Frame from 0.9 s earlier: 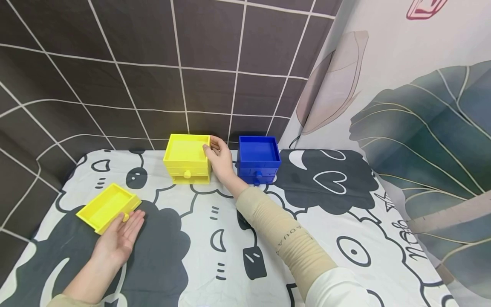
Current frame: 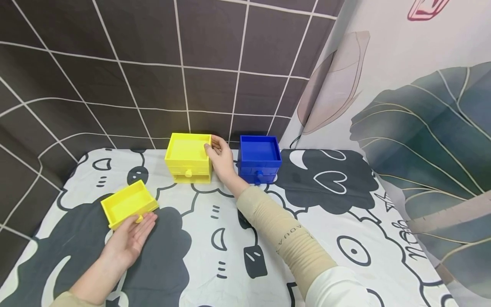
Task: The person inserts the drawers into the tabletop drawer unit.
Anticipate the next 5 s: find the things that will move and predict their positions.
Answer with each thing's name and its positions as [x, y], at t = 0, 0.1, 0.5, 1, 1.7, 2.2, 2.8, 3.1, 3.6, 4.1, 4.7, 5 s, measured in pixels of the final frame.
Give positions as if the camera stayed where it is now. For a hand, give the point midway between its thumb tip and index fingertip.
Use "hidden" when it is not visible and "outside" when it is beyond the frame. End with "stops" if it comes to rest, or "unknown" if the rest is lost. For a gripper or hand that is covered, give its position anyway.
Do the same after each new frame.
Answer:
small yellow plastic drawer: [130, 205] [133, 204] [146, 203] [165, 201] [187, 196] [187, 191] [188, 188] [188, 186] [189, 183] [190, 182] [190, 179] [191, 177]
left hand: [144, 213] [147, 214] [159, 216] [177, 216] [195, 213] [193, 206] [194, 202] [194, 201] [195, 195] [196, 189] [197, 183] [197, 178]

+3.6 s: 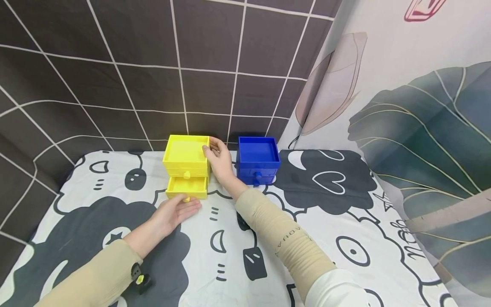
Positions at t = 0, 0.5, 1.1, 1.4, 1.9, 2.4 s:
left hand: [194, 197] [195, 191] [196, 184] [195, 180] [196, 183] [182, 192]
right hand: [209, 141] [208, 141] [209, 141] [209, 141] [209, 141] [213, 158]

